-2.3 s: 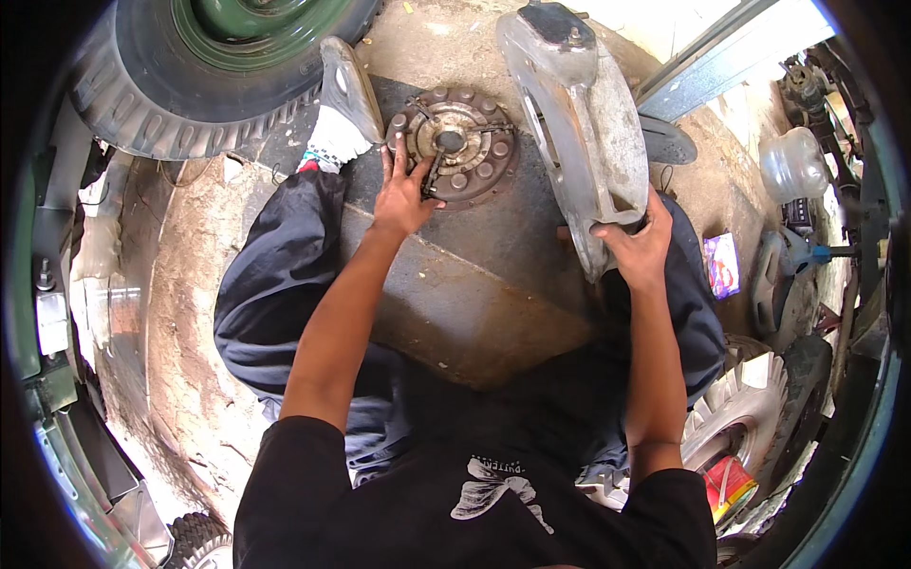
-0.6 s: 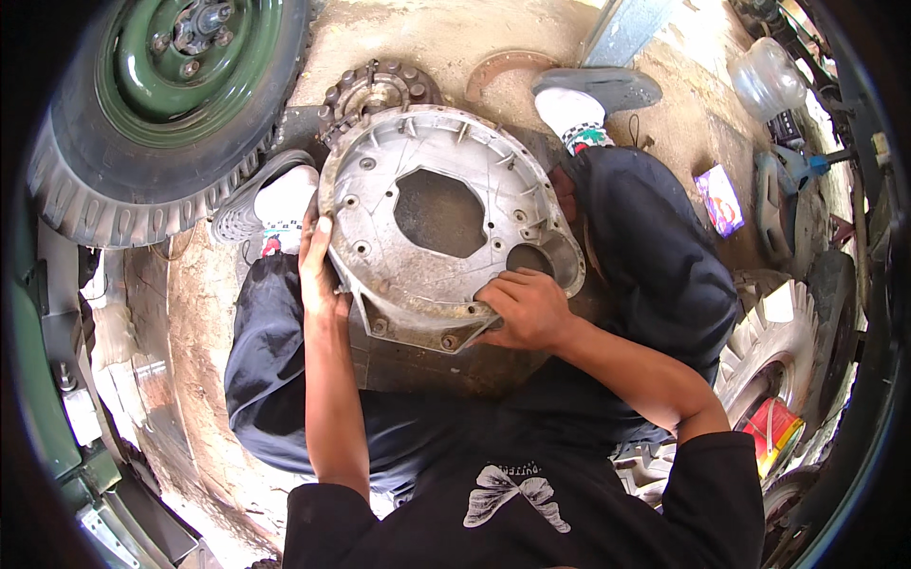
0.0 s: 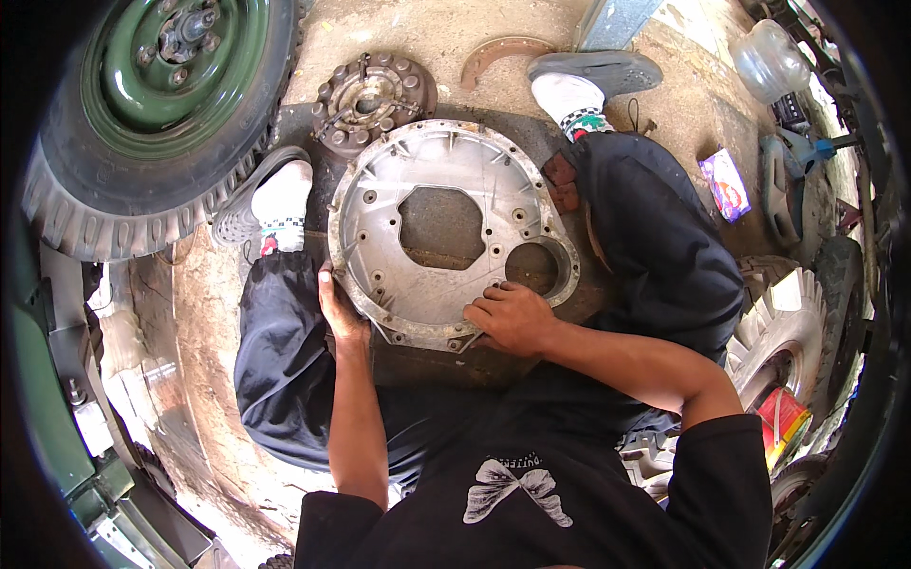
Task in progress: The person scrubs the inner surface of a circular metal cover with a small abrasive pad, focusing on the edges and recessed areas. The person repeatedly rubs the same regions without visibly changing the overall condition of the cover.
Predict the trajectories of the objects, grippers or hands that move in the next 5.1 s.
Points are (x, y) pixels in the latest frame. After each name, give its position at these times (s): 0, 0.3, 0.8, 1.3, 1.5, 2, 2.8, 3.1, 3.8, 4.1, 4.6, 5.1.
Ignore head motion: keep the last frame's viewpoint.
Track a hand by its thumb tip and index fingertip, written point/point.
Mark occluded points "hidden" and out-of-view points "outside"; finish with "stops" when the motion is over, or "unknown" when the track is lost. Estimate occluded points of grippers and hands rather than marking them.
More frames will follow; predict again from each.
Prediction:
reddish-brown abrasive pad: (558, 169) (558, 169) (561, 169) (552, 171) (558, 163) (547, 205) (542, 194) (550, 228) (546, 197) (555, 195) (549, 191) (551, 200)
left hand: (320, 271)/(337, 248) (337, 258)/(337, 253) (350, 249)/(329, 247) (351, 248)/(322, 242) (360, 243)/(326, 230) (414, 237)/(405, 224) (410, 249)/(407, 248) (407, 250)/(404, 248) (408, 243)/(405, 243) (411, 243)/(407, 241) (405, 240)/(401, 239) (401, 241)/(396, 239)
right hand: (480, 345)/(472, 316) (478, 338)/(469, 313) (565, 170)/(562, 155) (552, 173)/(559, 167) (556, 156)/(565, 155) (544, 198)/(563, 202) (538, 190)/(558, 203) (542, 218)/(562, 232) (541, 194)/(560, 204) (548, 187)/(559, 195) (540, 183)/(558, 194) (543, 189)/(560, 203)

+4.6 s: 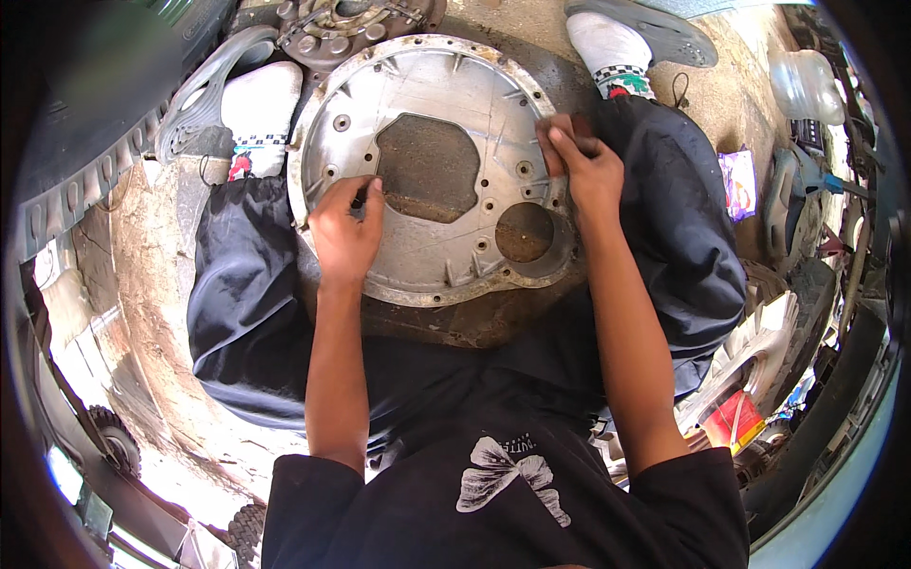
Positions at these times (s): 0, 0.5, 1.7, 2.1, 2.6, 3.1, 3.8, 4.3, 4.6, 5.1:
reddish-brown abrasive pad: (555, 142) (555, 154) (593, 143) (508, 246) (508, 236) (501, 238) (493, 225) (489, 234) (496, 224) (549, 77)
left hand: (377, 183)/(371, 181) (371, 184)/(364, 181) (370, 173)/(365, 170) (455, 228)/(456, 202) (491, 250)/(491, 230) (490, 233)/(484, 217) (469, 222)/(473, 211) (459, 229)/(465, 199) (470, 227)/(474, 199) (489, 240)/(489, 213)
right hand: (549, 133)/(562, 147) (551, 141)/(564, 157) (596, 133)/(593, 140) (509, 248)/(515, 226) (508, 234)/(511, 222) (505, 229)/(499, 216) (502, 237)/(501, 212) (499, 253)/(503, 231) (511, 233)/(520, 217) (563, 140)/(581, 113)

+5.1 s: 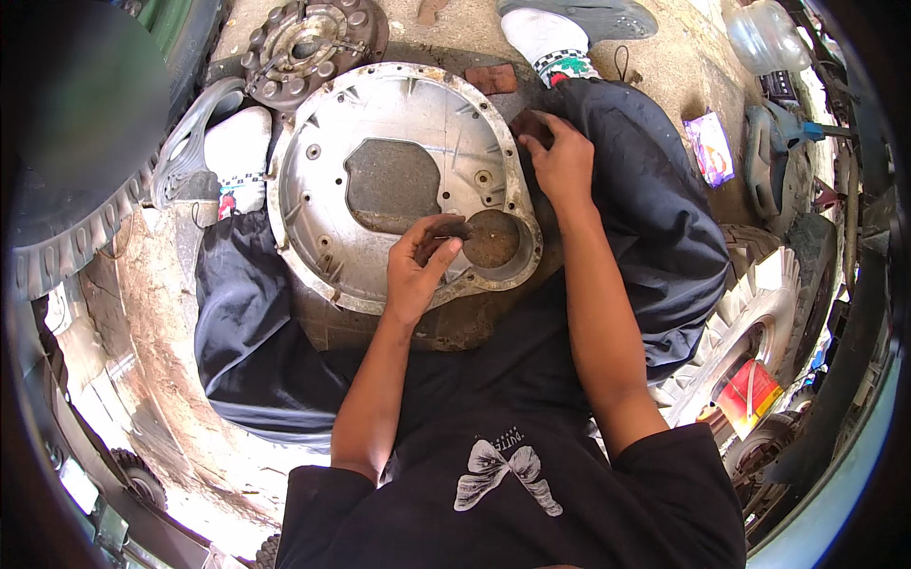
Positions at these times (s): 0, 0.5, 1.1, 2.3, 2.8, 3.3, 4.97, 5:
reddish-brown abrasive pad: (524, 128) (524, 128) hidden (485, 253) (475, 248) (479, 241) (534, 185) (535, 184)
left hand: (458, 242)/(456, 217) (449, 235)/(449, 212) (454, 231)/(454, 209) (460, 239)/(453, 221) (467, 260)/(454, 223) (476, 257)/(465, 221) (491, 262)/(464, 236) (491, 261)/(465, 235)
right hand: (523, 138)/(536, 108) (535, 121)/(539, 107) (526, 141)/(528, 119) (484, 256)/(472, 242) (474, 246)/(463, 221) (479, 241)/(473, 225) (516, 186)/(524, 174) (517, 191)/(524, 178)

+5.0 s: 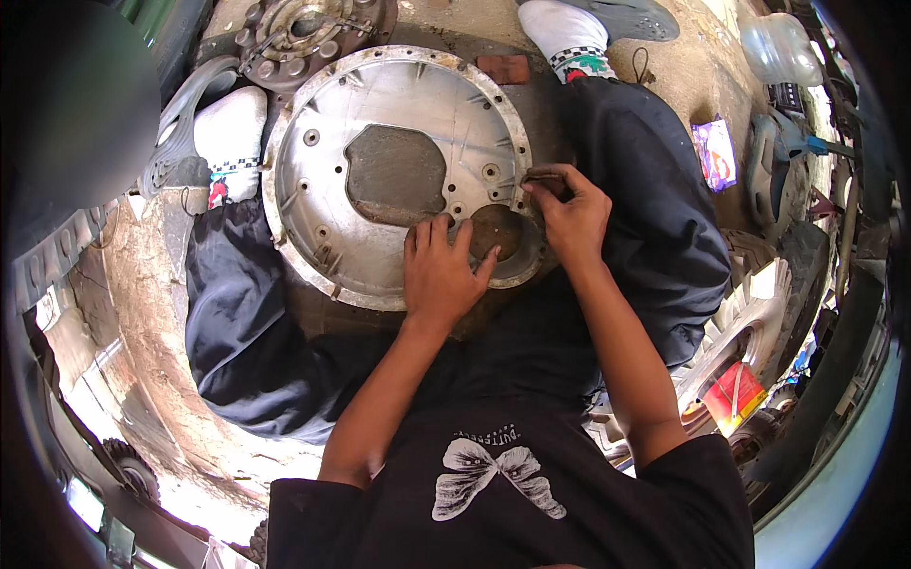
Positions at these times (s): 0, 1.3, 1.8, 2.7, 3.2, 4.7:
left hand: (492, 251)/(466, 224) (480, 242)/(460, 203) stops

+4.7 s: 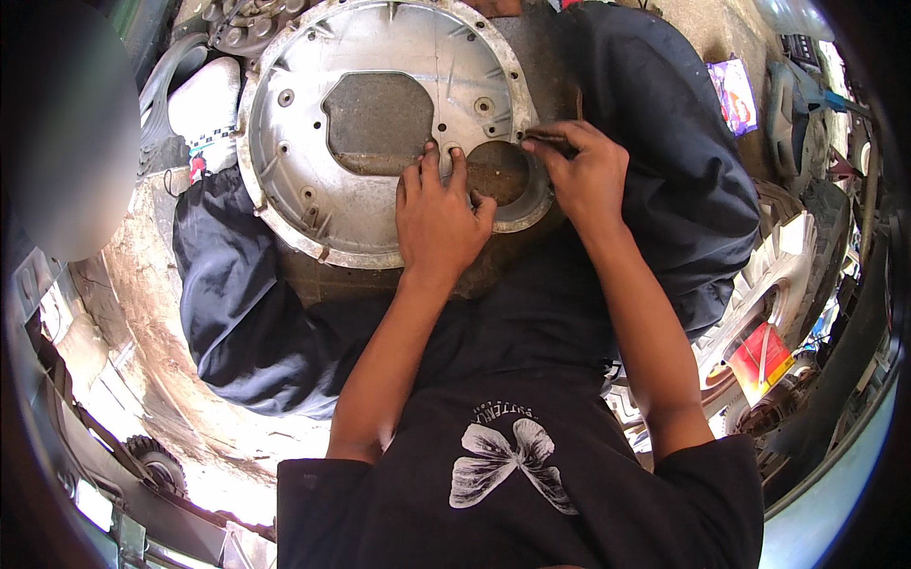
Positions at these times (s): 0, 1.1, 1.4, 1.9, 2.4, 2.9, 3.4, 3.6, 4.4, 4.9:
reddish-brown abrasive pad: (545, 137) (537, 128) (530, 124) (523, 70) (526, 67) (524, 76) (527, 61) (512, 22) (491, 11) (488, 20)
right hand: (526, 142)/(536, 126) (515, 128)/(528, 114) (510, 120)/(519, 105) (506, 83)/(519, 69) (501, 75)/(514, 57) (499, 81)/(511, 69) (495, 67)/(509, 51) (477, 34)/(504, 18) (464, 27)/(477, 11) (461, 29)/(475, 10)

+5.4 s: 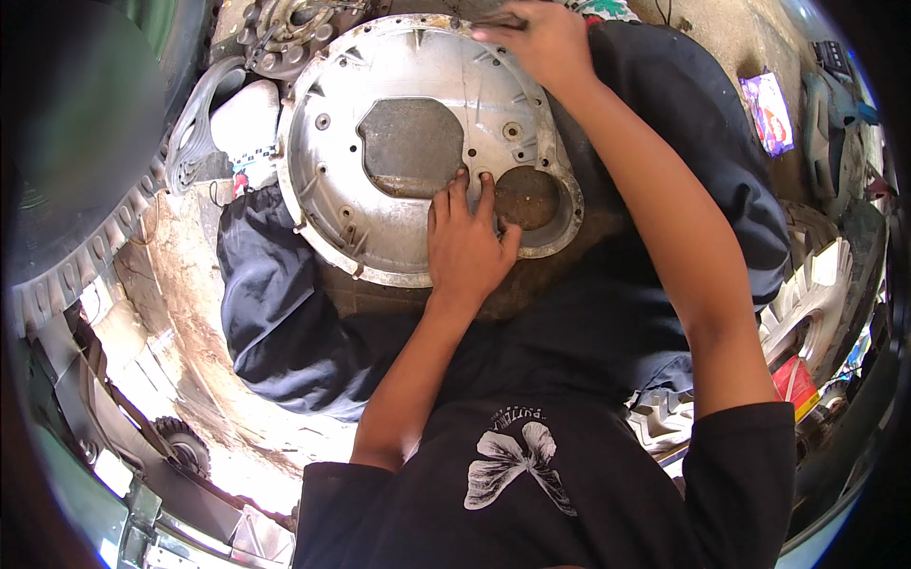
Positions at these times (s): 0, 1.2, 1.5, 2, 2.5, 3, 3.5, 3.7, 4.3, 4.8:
reddish-brown abrasive pad: (498, 21) (485, 37) (501, 44) (481, 28) (503, 46) (521, 34) (485, 15) (518, 35) (525, 46) (549, 74)
right hand: (472, 34)/(482, 16) (465, 48)/(474, 28) (475, 50)/(486, 31) (468, 42)/(478, 25) (473, 51)/(488, 32) (491, 40)/(504, 21) (460, 30)/(475, 6) (487, 52)/(496, 27) (504, 63)/(516, 44) (521, 77)/(533, 63)

